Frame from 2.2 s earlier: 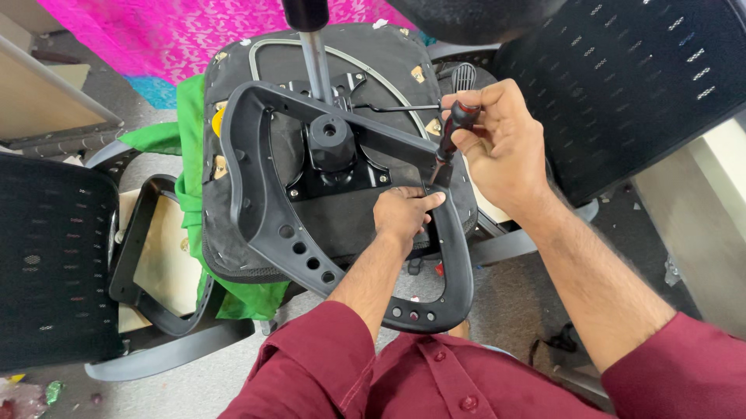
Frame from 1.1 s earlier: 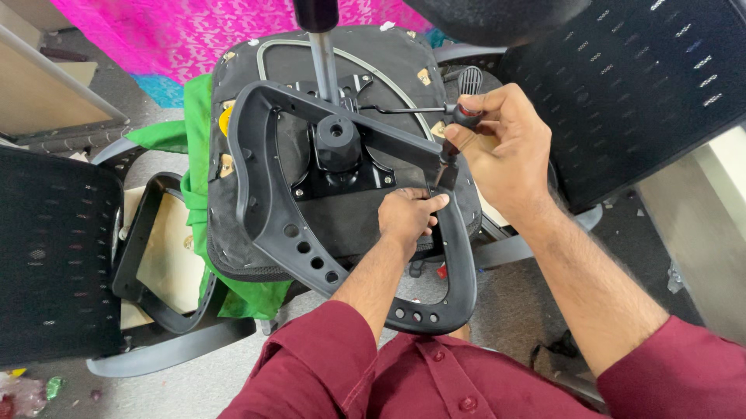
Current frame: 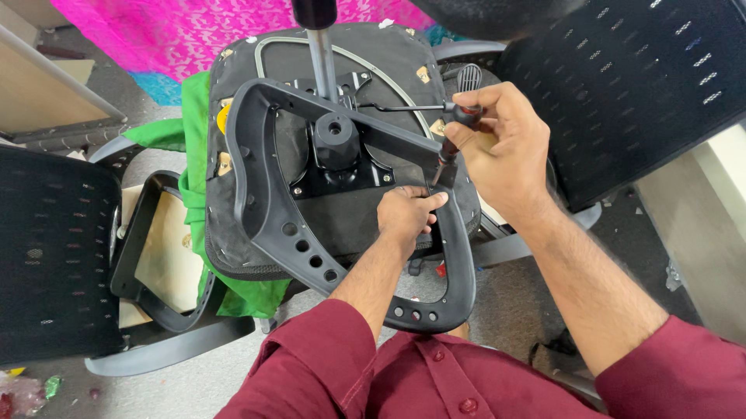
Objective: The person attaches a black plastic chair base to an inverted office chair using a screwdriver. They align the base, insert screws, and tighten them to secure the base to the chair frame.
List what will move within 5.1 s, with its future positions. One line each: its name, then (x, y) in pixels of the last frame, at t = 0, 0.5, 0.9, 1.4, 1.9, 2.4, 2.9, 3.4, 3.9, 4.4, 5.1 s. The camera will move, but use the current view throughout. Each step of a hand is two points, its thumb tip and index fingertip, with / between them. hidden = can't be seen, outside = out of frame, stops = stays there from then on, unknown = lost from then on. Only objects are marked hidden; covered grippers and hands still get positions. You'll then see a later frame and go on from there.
red and black screwdriver: (455, 136) (454, 135) (459, 135) (460, 133) (462, 131) (468, 132) (463, 137) (465, 134) (472, 134) (480, 132) (484, 142)
left hand: (444, 196)/(434, 198) (444, 195)/(434, 197) (444, 195)/(436, 197) (443, 193)/(434, 196) (437, 187)/(432, 191) (438, 188)/(433, 191) (438, 190)/(433, 192) (438, 189)/(432, 191) (438, 189)/(432, 192) (439, 188)/(425, 183) (438, 185)/(435, 182)
right hand: (447, 122)/(457, 97) (456, 121)/(463, 94) (448, 129)/(470, 102) (456, 131)/(473, 95) (458, 123)/(476, 91) (479, 120)/(491, 82) (468, 128)/(480, 97) (467, 128)/(482, 89) (477, 128)/(491, 87) (490, 126)/(510, 87) (486, 139)/(503, 101)

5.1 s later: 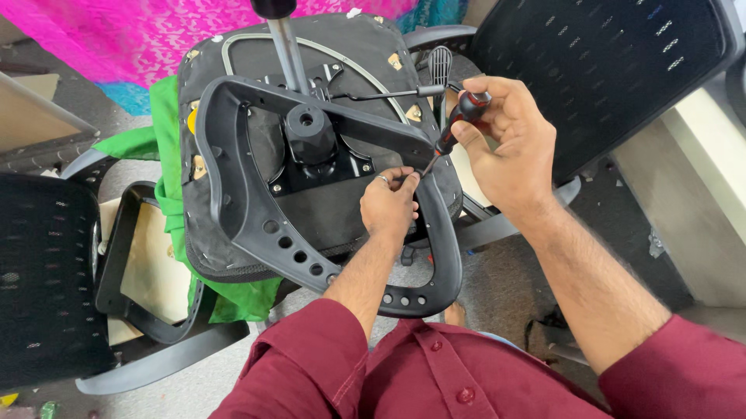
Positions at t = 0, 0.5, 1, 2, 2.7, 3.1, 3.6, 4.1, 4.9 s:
red and black screwdriver: (453, 129) (454, 131) (433, 137) (336, 192) (328, 181) (326, 171) (331, 173) (390, 157) (477, 159)
small metal screw: (420, 177) (418, 179) (404, 187) (312, 197) (183, 131) hidden hidden hidden hidden
left hand: (416, 177)/(413, 173) (412, 169)/(410, 175) (397, 177)/(400, 178) (308, 196)/(308, 189) (178, 130)/(168, 125) (221, 119)/(213, 108) (171, 104)/(165, 95) (334, 179)/(330, 171) (454, 273)/(416, 218)
right hand: (456, 126)/(468, 86) (456, 130)/(465, 91) (433, 139)/(443, 99) (338, 194)/(337, 158) (321, 181)/(326, 142) (319, 176)/(325, 138) (323, 185)/(330, 142) (383, 166)/(411, 124) (464, 163)/(511, 117)

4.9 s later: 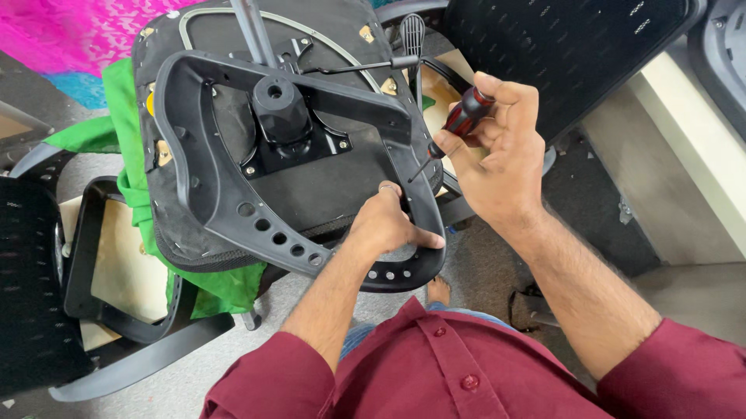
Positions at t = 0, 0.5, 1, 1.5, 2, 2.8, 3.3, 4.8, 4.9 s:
red and black screwdriver: (455, 128) (464, 90) (403, 85) (387, 86) (376, 90) stops
black plastic loop armrest with holes: (297, 182) (262, 172) (265, 178) (265, 180) stops
left hand: (438, 247)/(397, 197) (415, 156)/(396, 144) (408, 157)/(399, 155) (408, 160)/(391, 155) (403, 154)/(388, 151) stops
right hand: (442, 134)/(485, 82) (450, 93)/(507, 49) (398, 91)/(427, 35) (381, 96)/(397, 39) (367, 101)/(377, 44) (360, 89)/(375, 46) (367, 96)/(370, 61) (391, 80)/(374, 50) (381, 81)/(371, 46)

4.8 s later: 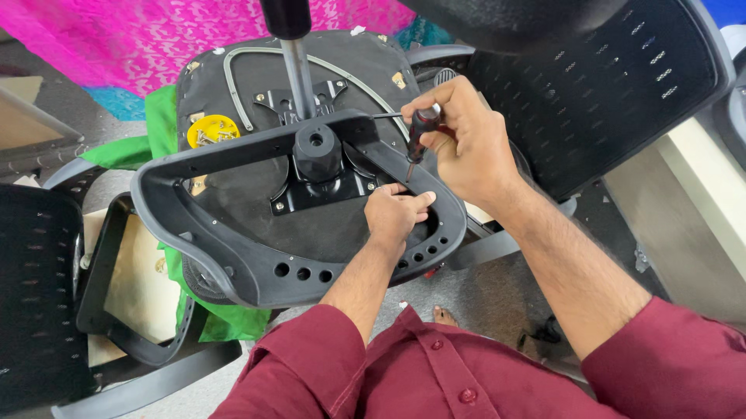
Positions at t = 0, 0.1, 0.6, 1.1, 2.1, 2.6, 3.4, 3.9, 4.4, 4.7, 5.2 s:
right hand: (432, 131)/(420, 106) (423, 132)/(419, 103) (427, 132)/(419, 114) (444, 122)/(441, 96) (409, 137)/(421, 110) (402, 143)/(422, 113) (406, 143)/(411, 113) (417, 132)/(423, 109) (415, 137)/(422, 105) (430, 137)/(416, 99) (438, 137)/(441, 97)

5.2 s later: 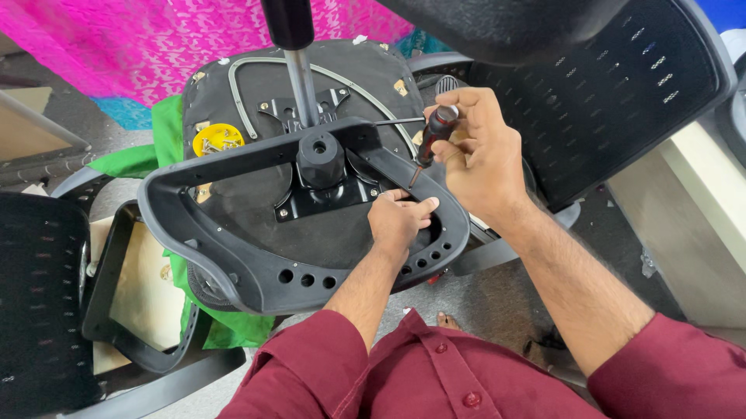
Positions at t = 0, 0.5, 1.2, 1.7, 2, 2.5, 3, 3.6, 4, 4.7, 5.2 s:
red and black screwdriver: (432, 139) (434, 140) (432, 140) (430, 144) (437, 137) (447, 135) (442, 136) (433, 139) (424, 144) (336, 176) (319, 197)
small metal screw: hidden hidden hidden hidden (413, 186) (413, 186) (414, 186) (410, 188) (402, 191) (331, 223) (266, 220)
left hand: (435, 201)/(417, 194) (435, 200)/(419, 196) (434, 201)/(415, 195) (434, 202)/(414, 196) (435, 201)/(411, 194) (431, 195)/(412, 183) (413, 186)/(412, 186) (413, 190)/(412, 195) (396, 188)/(397, 194) (334, 223)/(329, 222) (268, 220)/(261, 214)
right hand: (441, 144)/(444, 104) (435, 143)/(440, 109) (428, 143)/(440, 111) (443, 141)/(440, 114) (450, 138)/(454, 95) (455, 136)/(465, 95) (447, 138)/(456, 100) (439, 142)/(446, 103) (432, 146)/(437, 106) (338, 189)/(331, 158) (310, 214)/(318, 173)

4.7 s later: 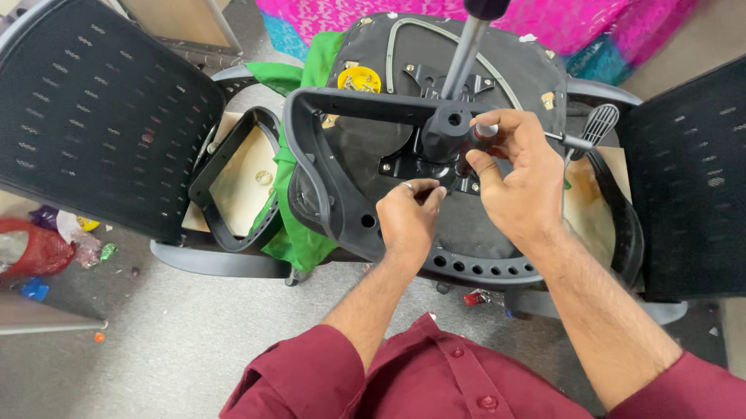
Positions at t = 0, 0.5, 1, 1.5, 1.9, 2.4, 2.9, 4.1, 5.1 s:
red and black screwdriver: (478, 142) (452, 155) (455, 150) (439, 160) (454, 161) (474, 165) (569, 167) (614, 197) (654, 203)
black plastic loop armrest with holes: (410, 192) (410, 192) (410, 192) (410, 192) (410, 192) (410, 192) (415, 178) (420, 170) (427, 177)
small metal screw: (438, 187) (392, 155) (343, 68) hidden hidden hidden hidden hidden hidden
left hand: (440, 190)/(434, 186) (392, 157)/(386, 150) (356, 64)/(354, 55) (367, 52)/(365, 53) (364, 46)/(371, 42) (415, 187)/(419, 172) (443, 275)/(439, 220) (476, 283)/(471, 239) (561, 241)/(558, 242)
right hand: (471, 155)/(484, 122) (433, 166)/(465, 131) (435, 160)/(470, 129) (424, 168)/(451, 148) (436, 169)/(469, 146) (457, 174)/(505, 142) (546, 174)/(611, 149) (595, 200)/(675, 191) (620, 201)/(708, 177)

